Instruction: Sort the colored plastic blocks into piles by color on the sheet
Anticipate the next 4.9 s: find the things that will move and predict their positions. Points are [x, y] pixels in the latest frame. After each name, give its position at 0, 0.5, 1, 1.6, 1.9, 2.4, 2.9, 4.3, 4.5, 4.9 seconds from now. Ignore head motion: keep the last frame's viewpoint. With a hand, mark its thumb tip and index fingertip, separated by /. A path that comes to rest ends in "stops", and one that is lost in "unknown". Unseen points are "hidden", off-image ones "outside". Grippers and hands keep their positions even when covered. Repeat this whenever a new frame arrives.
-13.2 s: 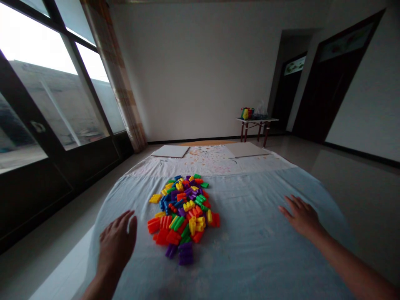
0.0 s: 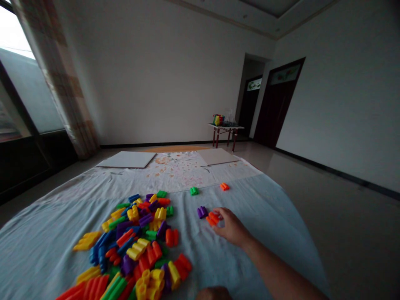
orange plastic block: [214, 218] [229, 193] stops
purple plastic block: hidden hidden [169, 279] [169, 279] [170, 279] [179, 240] [190, 227] [203, 209] stops
yellow plastic block: [174, 274] [174, 274] [174, 274] [174, 274] [176, 274] [189, 240] [181, 262] stops
right hand: [215, 226]/[212, 212] [230, 197]/[229, 192] [222, 198]/[221, 191] [177, 250]/[171, 243] outside/[159, 268] [181, 247]/[176, 231] [195, 223]/[190, 220] [206, 214]/[200, 208] [207, 214]/[202, 209] [199, 232]/[194, 220]

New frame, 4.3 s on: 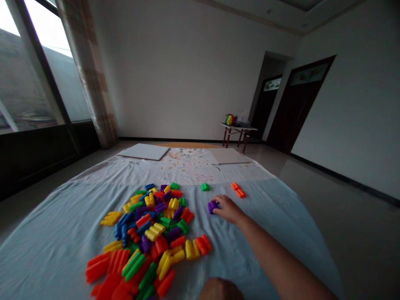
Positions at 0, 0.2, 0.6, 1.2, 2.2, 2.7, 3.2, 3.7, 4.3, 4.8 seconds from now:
orange plastic block: [204, 244] [204, 244] [204, 244] [213, 252] [231, 216] [247, 200] stops
yellow plastic block: [193, 249] [193, 249] [193, 249] [193, 249] [193, 249] [193, 249] [193, 249] [193, 249] [192, 249] [215, 240]
right hand: [216, 210]/[211, 203] [217, 210]/[212, 204] [210, 225]/[205, 213] [215, 248]/[209, 251] [232, 224]/[228, 213] [246, 204]/[244, 197] [244, 203]/[243, 195] [210, 237]/[205, 232] [189, 273]/[188, 239] [223, 240]/[217, 232]

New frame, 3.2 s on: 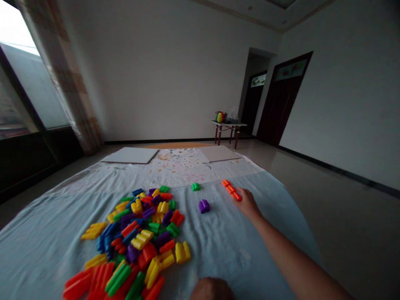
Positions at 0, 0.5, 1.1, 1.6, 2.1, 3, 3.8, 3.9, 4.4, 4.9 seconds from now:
yellow plastic block: [182, 252] [182, 252] [183, 253] [206, 240] [220, 225] [248, 213] [249, 217] stops
yellow plastic block: [166, 260] [166, 260] [166, 260] [166, 260] [166, 260] [166, 260] [166, 260] [168, 264] [187, 255] [209, 227]
right hand: [234, 199]/[234, 191] [201, 237]/[196, 233] [180, 277]/[179, 243] [215, 239]/[208, 232] [224, 234]/[220, 219] [248, 216]/[248, 207] [180, 272]/[171, 261] [174, 275]/[165, 265] [194, 247]/[191, 242] [214, 234]/[212, 221]

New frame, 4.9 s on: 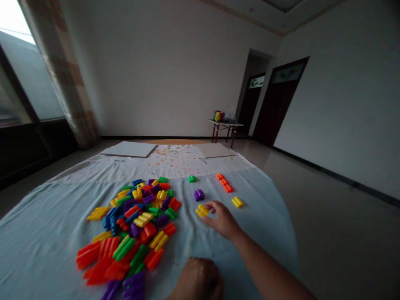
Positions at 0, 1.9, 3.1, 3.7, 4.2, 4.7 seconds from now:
yellow plastic block: [202, 212] [239, 201] stops
pile of multicolored plastic blocks: [133, 227] [136, 231] [155, 233] [151, 226] [157, 227] [158, 226]
left hand: [214, 288]/[213, 294] outside/[194, 290] [170, 226]/[173, 212] [185, 258]/[192, 246] [150, 190]/[147, 186] [168, 200]/[168, 195]
right hand: [207, 218]/[206, 207] [126, 273]/[121, 258] [185, 219]/[185, 210] [184, 226]/[178, 220] [184, 224]/[180, 216] [184, 223]/[180, 217]

